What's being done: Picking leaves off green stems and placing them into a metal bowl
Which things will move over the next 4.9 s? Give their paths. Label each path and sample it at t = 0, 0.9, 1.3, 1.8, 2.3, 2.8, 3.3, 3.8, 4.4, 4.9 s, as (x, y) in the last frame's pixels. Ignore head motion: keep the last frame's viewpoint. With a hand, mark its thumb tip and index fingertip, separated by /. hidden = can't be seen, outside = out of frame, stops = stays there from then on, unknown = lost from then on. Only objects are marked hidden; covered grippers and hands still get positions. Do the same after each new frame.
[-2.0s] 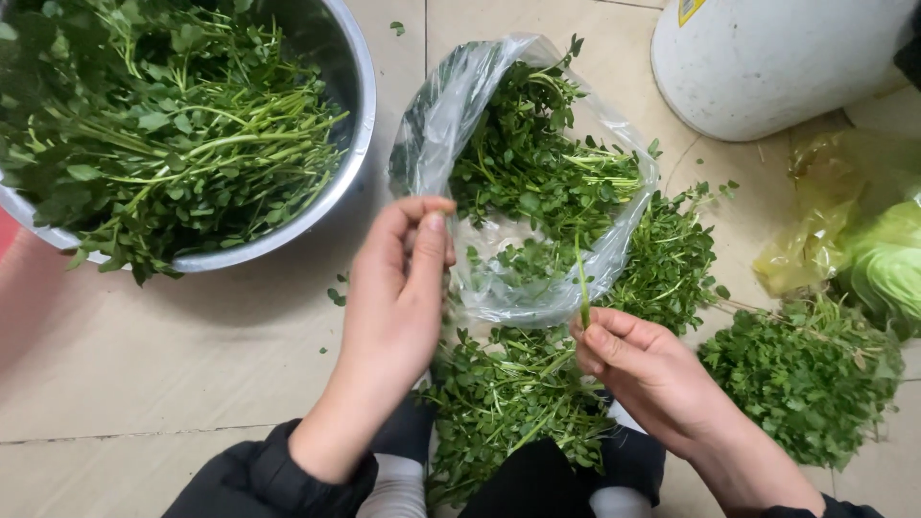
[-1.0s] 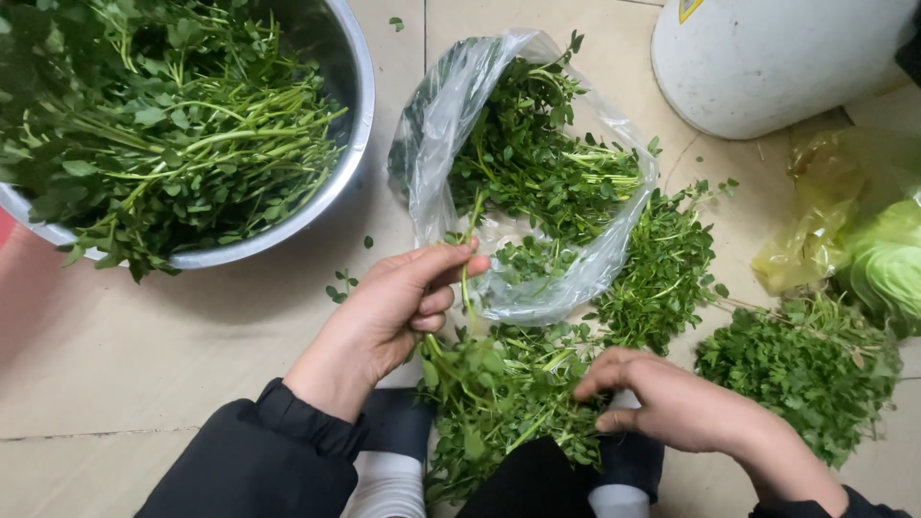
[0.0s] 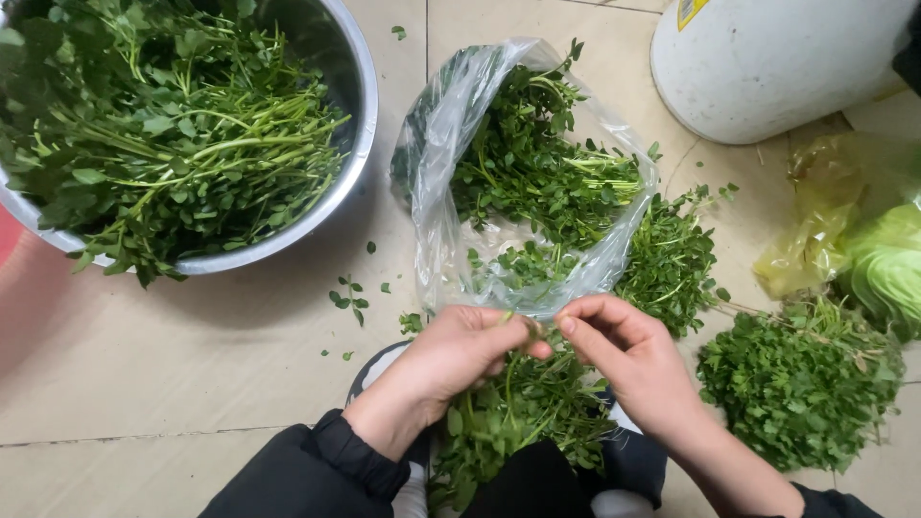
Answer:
bunch of leafy green stems: (482, 410) (429, 362) (438, 368) (466, 381) (421, 344) (423, 352) (418, 353) (430, 352) (427, 354) (442, 366)
long branching leafy stem: hidden hidden hidden hidden hidden hidden (565, 177) (576, 178) (650, 171) (588, 227)
left hand: (534, 324)/(547, 346) (437, 257)/(451, 266) (500, 280)/(512, 302) (548, 312)/(550, 332) (462, 261)/(470, 274) (455, 262)/(469, 260) (448, 256)/(465, 255) (454, 256)/(477, 258) (453, 261)/(469, 257) (485, 274)/(496, 276)
right hand: (564, 329)/(557, 326) (538, 306)/(536, 301) (614, 257)/(602, 260) (553, 296)/(543, 286) (611, 336)/(618, 341) (615, 172)/(600, 149) (599, 190)/(612, 182) (610, 193)/(612, 201) (843, 164)/(817, 193) (715, 300)/(694, 305)

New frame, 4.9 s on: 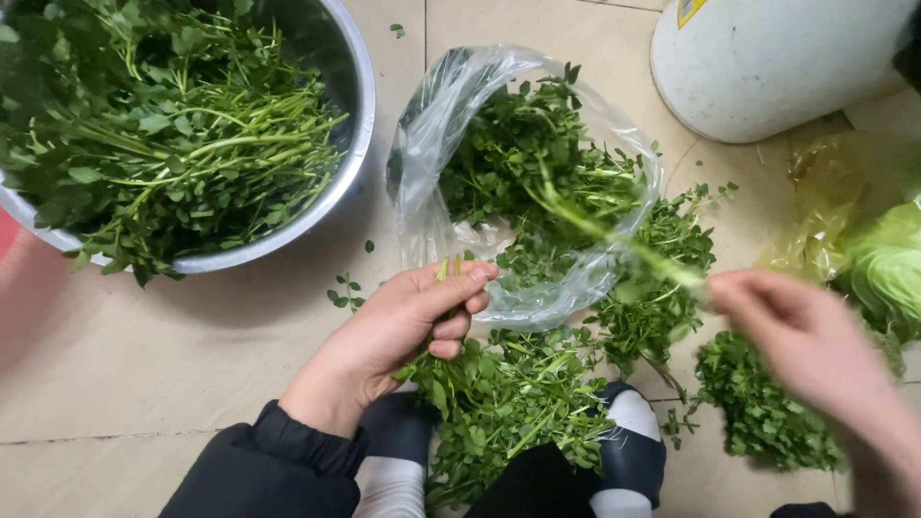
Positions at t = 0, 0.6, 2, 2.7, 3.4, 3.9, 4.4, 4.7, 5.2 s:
bunch of leafy green stems: (443, 367) (445, 368) (426, 354) (449, 294) (459, 295) (455, 294) (442, 289) (452, 296) (449, 301)
long branching leafy stem: (590, 227) hidden (440, 253) (488, 220) (505, 231) (483, 228) (460, 214) (477, 230) (521, 333)
left hand: (487, 275)/(498, 276) (490, 268)/(489, 290) (448, 264)/(462, 273) (510, 284)/(507, 289) (521, 291)/(519, 291) (516, 290)/(503, 292) (505, 283)/(509, 280) (514, 296)/(516, 292) (539, 349)/(566, 300)

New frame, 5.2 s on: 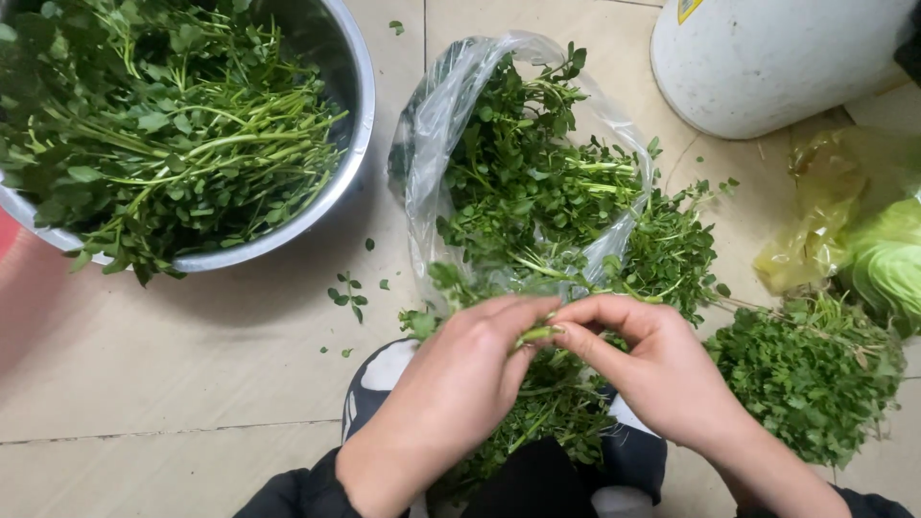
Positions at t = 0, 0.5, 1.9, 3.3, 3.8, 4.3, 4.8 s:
bunch of leafy green stems: (446, 299) (440, 255) (382, 296) (384, 277) (182, 169) (129, 12) (167, 111)
leafy green stem: (555, 273) (555, 273) (513, 264) (423, 241) hidden hidden hidden
left hand: (536, 347)/(563, 299) (432, 272)/(464, 242) (498, 319)/(523, 283) (501, 300)/(514, 281) outside/(81, 73) (28, 30)/(62, 11) (279, 128)/(236, 68)
right hand: (557, 333)/(545, 330) (618, 286)/(618, 278) (638, 317)/(628, 299) (624, 296)/(609, 290) (594, 432)/(574, 373) (584, 408)/(573, 360) (590, 324)/(585, 306)

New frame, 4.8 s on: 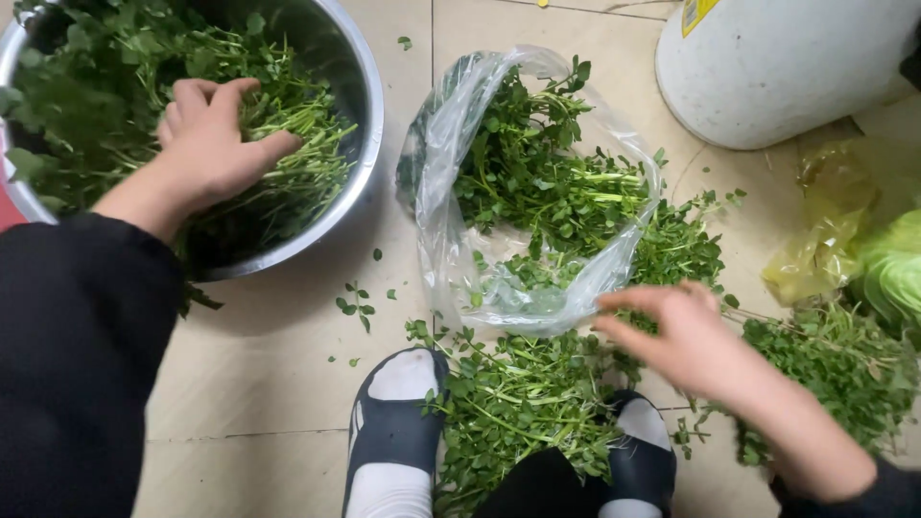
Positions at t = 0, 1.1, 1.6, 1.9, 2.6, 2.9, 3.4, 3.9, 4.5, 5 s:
bunch of leafy green stems: (187, 122) (172, 138) (172, 138) (172, 138) hidden hidden hidden hidden hidden hidden
small bunch of leafy green stems: hidden (585, 192) (565, 231) (511, 241) (513, 245) (509, 251) (484, 261) (476, 254) (386, 214) (414, 254)
left hand: (293, 137)/(252, 81) (515, 343)/(522, 311) (552, 330)/(553, 319) (562, 320)/(569, 289) (427, 217)/(435, 189) (496, 268)/(493, 256) (522, 330)/(537, 318) (548, 307)/(559, 292) (300, 155)/(338, 137) (450, 237)/(443, 217)
right hand: (597, 329)/(592, 312) (655, 182)/(657, 182) (680, 308)/(668, 298) (592, 338)/(581, 328) (587, 340)/(576, 332) (583, 342)/(575, 330) (580, 356)/(575, 345) (592, 342)/(580, 330) (626, 261)/(617, 263) (624, 186)/(622, 184)

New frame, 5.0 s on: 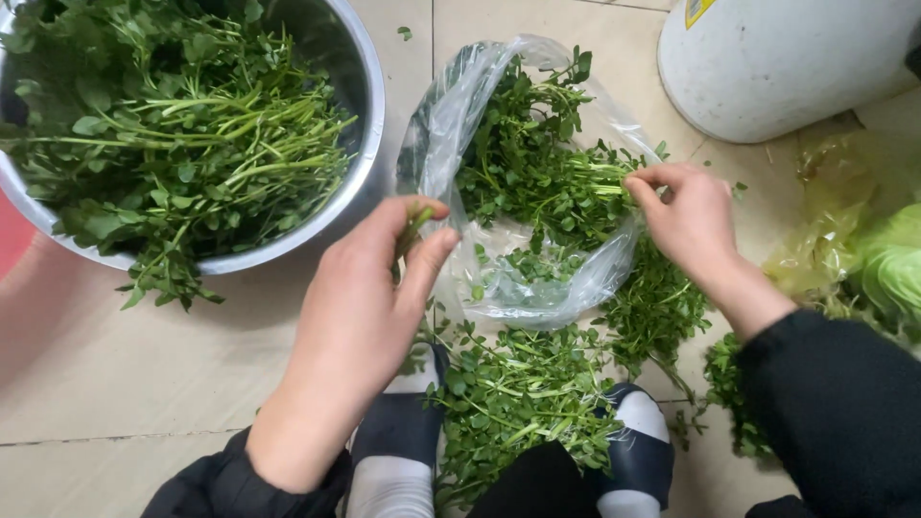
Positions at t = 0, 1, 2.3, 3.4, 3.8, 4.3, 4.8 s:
small bunch of leafy green stems: (414, 252) (426, 315) (465, 290) (431, 302) (429, 303) (431, 305) (428, 312)
thin leafy green stem: hidden hidden (594, 202) (524, 274) (567, 301) (568, 315) (568, 313)
left hand: (451, 236)/(444, 215) (570, 331)/(571, 307) (492, 298)/(519, 279) (553, 333)/(573, 289) (565, 340)/(568, 314) (538, 335)/(560, 296) (554, 345)/(566, 313)
right hand: (625, 182)/(624, 179) (586, 337)/(574, 329) (620, 207)/(632, 211) (620, 322)/(615, 314) (597, 337)/(596, 338) (605, 318)/(598, 315) (590, 325)/(583, 325)

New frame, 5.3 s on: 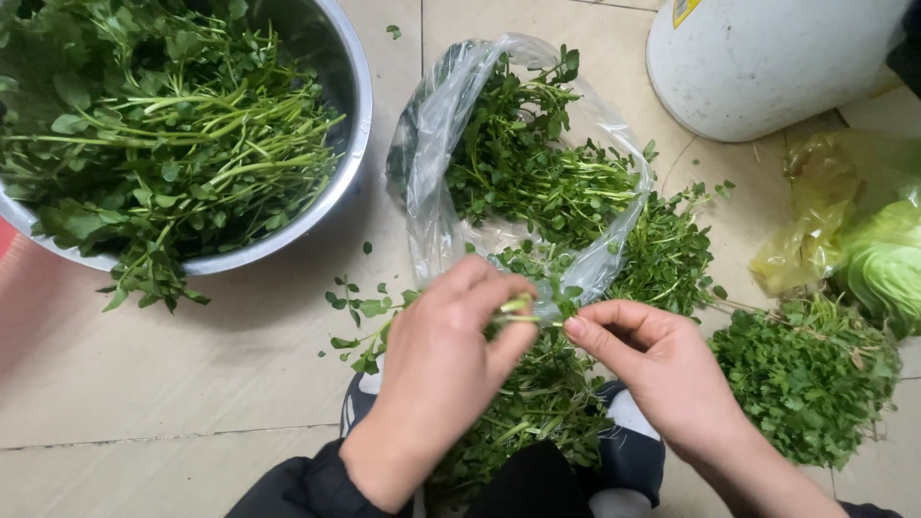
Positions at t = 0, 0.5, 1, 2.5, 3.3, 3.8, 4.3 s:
small bunch of leafy green stems: (410, 309) (434, 279) (430, 265) (406, 300) (412, 293) (458, 273) (386, 289)
left hand: (532, 316)/(533, 294) (448, 262)/(477, 248) (446, 261)/(469, 249) (520, 331)/(536, 270) (533, 346)/(537, 296) (437, 251)/(458, 220) (345, 210)/(366, 190)
right hand: (568, 331)/(564, 330) (615, 281)/(610, 277) (596, 246)/(590, 255) (627, 309)/(611, 299) (617, 313)/(595, 305) (602, 365)/(579, 372) (602, 186)/(595, 185)

